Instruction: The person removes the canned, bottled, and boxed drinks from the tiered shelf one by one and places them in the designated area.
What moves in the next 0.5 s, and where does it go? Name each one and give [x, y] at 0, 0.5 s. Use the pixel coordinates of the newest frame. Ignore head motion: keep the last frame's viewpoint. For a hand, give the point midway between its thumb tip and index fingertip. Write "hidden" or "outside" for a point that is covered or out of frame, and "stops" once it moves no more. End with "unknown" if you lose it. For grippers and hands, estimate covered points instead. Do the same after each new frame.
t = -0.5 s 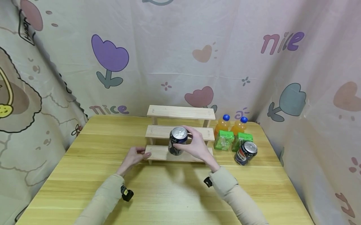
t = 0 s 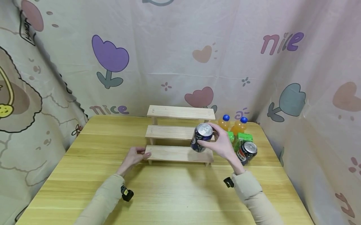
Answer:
dark Pepsi can: [201, 137] [223, 138]
right hand: [199, 133] [221, 134]

